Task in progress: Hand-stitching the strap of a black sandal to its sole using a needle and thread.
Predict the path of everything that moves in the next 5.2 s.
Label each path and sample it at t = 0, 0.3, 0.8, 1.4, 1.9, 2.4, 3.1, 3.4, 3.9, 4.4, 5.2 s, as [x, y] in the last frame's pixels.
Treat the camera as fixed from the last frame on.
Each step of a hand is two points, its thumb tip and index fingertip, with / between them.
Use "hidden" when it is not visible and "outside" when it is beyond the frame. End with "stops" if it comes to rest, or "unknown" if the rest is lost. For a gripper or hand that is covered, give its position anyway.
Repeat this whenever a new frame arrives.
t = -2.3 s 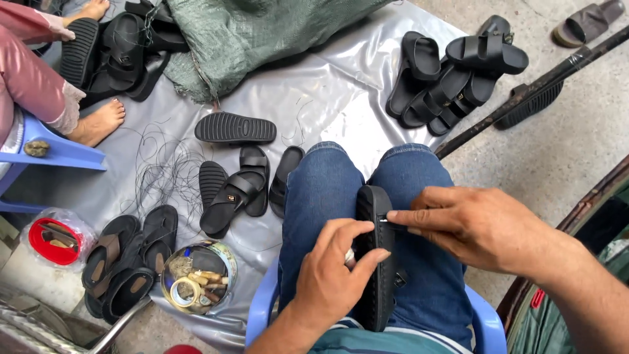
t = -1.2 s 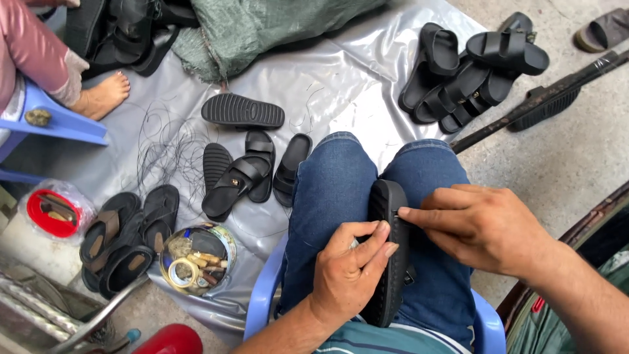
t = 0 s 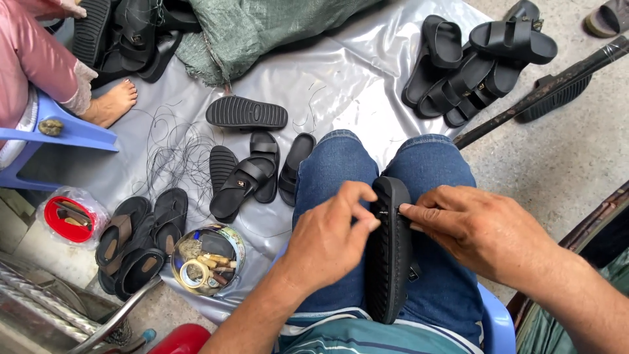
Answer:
stitching awl needle: [386, 211] [411, 218] [457, 232] [409, 232] [412, 216] [410, 223] [397, 205] [396, 208] [396, 207] [383, 206] [382, 207]
left hand: [373, 224]/[370, 198] [367, 228]/[404, 197] [406, 226]/[410, 217] [391, 241]/[392, 236] [317, 307]/[343, 313] [372, 222]/[384, 198] [386, 240]/[372, 205] [393, 240]/[383, 219] [395, 237]/[386, 221] [345, 237]/[351, 225] [359, 224]/[384, 193]
right hand: [421, 228]/[401, 209] [432, 240]/[402, 206] [464, 255]/[432, 194] [412, 233]/[423, 228] [411, 217]/[407, 211] [410, 222]/[415, 220] [437, 212]/[397, 200] [439, 212]/[398, 204] [425, 215]/[398, 202] [413, 220]/[405, 201] [419, 225]/[399, 203]

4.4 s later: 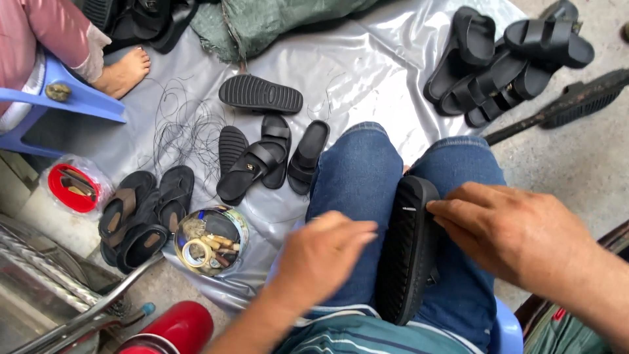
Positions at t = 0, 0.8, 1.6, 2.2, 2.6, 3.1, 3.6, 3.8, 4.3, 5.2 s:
black sandal with stitched sole: [407, 251] [411, 255] [414, 260] [425, 263] [425, 267] [432, 265] [431, 267] [428, 268] [430, 270] [426, 265]
stitching awl needle: [410, 208] [408, 210] [470, 233] [521, 252] outside [601, 299] [607, 295] [610, 293] [617, 288] hidden
red thread snips: [558, 315] [558, 315] [558, 315] [558, 315] [558, 315] [558, 315] [572, 301] [587, 290] [585, 278] [506, 242]
left hand: [368, 239]/[374, 226] [386, 226]/[415, 197] [439, 234]/[439, 192] [430, 199]/[425, 202] [435, 209]/[440, 207] [437, 210]/[443, 210] [452, 204]/[452, 203] [453, 205]/[453, 205] [459, 213]/[461, 222] [451, 207]/[449, 215]
right hand: [442, 226]/[434, 205] [446, 232]/[427, 207] [508, 220]/[464, 180] [511, 272]/[493, 234] [619, 285]/[605, 283] [578, 295]/[579, 303] [583, 292]/[583, 296] [604, 286]/[604, 289] [596, 270]/[597, 272] [494, 242]/[473, 228]

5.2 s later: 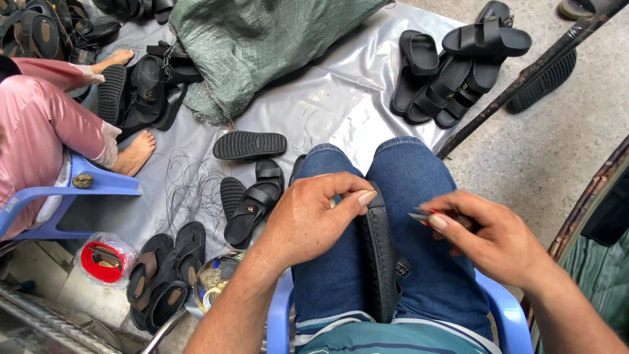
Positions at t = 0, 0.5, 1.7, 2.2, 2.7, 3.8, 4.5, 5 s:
stitching awl needle: hidden hidden hidden hidden hidden [417, 184] [381, 211] [384, 211]
red thread snips: [430, 216] [398, 206] [411, 210] [551, 271] hidden hidden [538, 296] [538, 296]
left hand: [368, 195]/[374, 203] [367, 197]/[380, 193] [379, 207]/[395, 206] [506, 291]/[505, 296] [349, 214]/[361, 198] [371, 233]/[362, 195] [372, 236]/[363, 197] [379, 236]/[372, 197]
right hand: [434, 221]/[419, 213] [391, 220]/[388, 196] [400, 218]/[396, 202] [544, 271]/[553, 267] [572, 275]/[576, 274] [400, 193]/[409, 192] [418, 221]/[383, 207] [415, 230]/[389, 209]

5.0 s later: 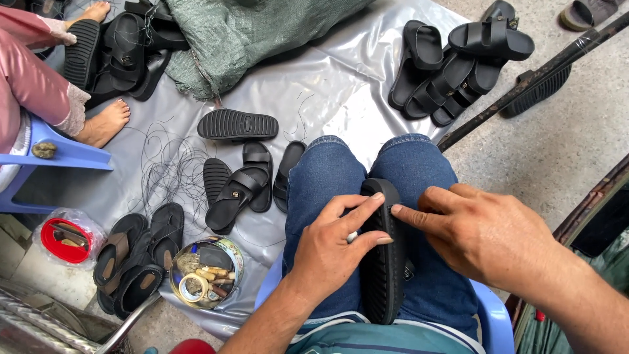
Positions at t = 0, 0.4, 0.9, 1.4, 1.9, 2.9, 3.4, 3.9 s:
stitching awl needle: [391, 211] [388, 213] [378, 212] [373, 210] [379, 209] [371, 209] [371, 211] hidden
left hand: [385, 238]/[382, 197] [381, 238]/[377, 197] [387, 236]/[380, 196] [343, 254]/[344, 255] [364, 218]/[373, 208] [373, 231]/[355, 204] [364, 224]/[351, 210] [359, 225]/[384, 196]
right hand: [423, 234]/[396, 210] [420, 223]/[393, 211] [412, 222]/[394, 210] [410, 226]/[391, 209] [406, 224]/[389, 207] [401, 221]/[389, 209] [400, 225]/[386, 209] [464, 238]/[422, 199]

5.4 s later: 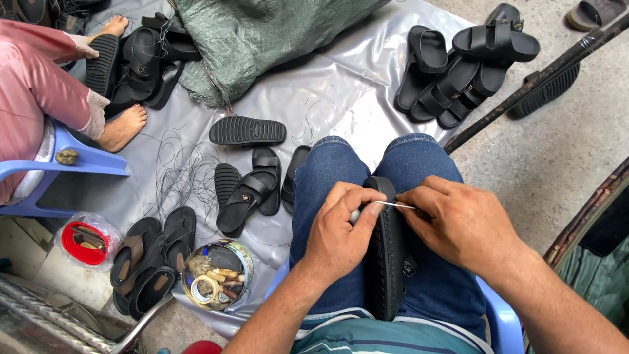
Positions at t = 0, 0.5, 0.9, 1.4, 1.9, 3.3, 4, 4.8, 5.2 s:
stitching awl needle: [396, 205] [495, 310] [485, 268] [472, 211] [457, 145] [404, 182] [427, 196] [394, 205] [392, 205]
left hand: [377, 206]/[384, 198] [353, 248]/[364, 259] [377, 244]/[364, 199] [374, 229]/[371, 195] [361, 217]/[368, 195] [377, 233]/[368, 201] [380, 236]/[370, 204] [387, 236]/[376, 209] [386, 236]/[375, 210]
right hand: [402, 210]/[401, 201] [457, 319]/[470, 328] [503, 261]/[491, 264] [440, 201]/[443, 216] [423, 173]/[432, 186] [391, 211]/[392, 199] [404, 206]/[397, 199] [434, 214]/[395, 202] [432, 212]/[393, 201]

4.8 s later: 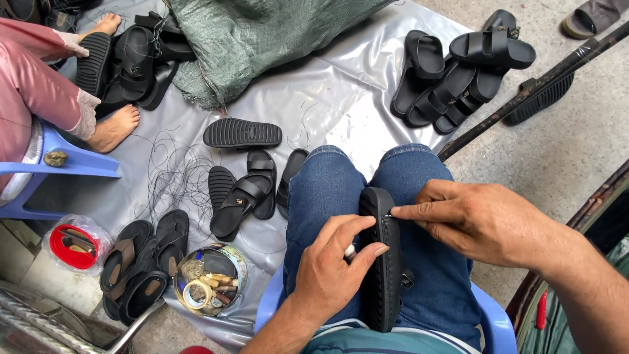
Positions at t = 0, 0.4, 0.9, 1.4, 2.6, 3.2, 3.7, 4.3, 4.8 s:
stitching awl needle: [389, 215] [387, 216] [386, 216] [388, 216] [371, 215] [384, 211] [408, 202] [425, 230] [451, 220]
left hand: [381, 248]/[371, 220] [381, 248]/[370, 221] [381, 248]/[371, 223] [384, 247]/[376, 226] [343, 254]/[346, 258] [358, 229]/[380, 198] [388, 226]/[394, 217] [376, 218]/[379, 209] [382, 243]/[384, 236]
right hand: [430, 226]/[390, 213] [427, 224]/[388, 212] [428, 225]/[388, 214] [426, 227]/[391, 212] [403, 225]/[389, 216] [414, 232]/[384, 209] [454, 222]/[408, 196] [392, 240]/[405, 255] [418, 237]/[411, 244]

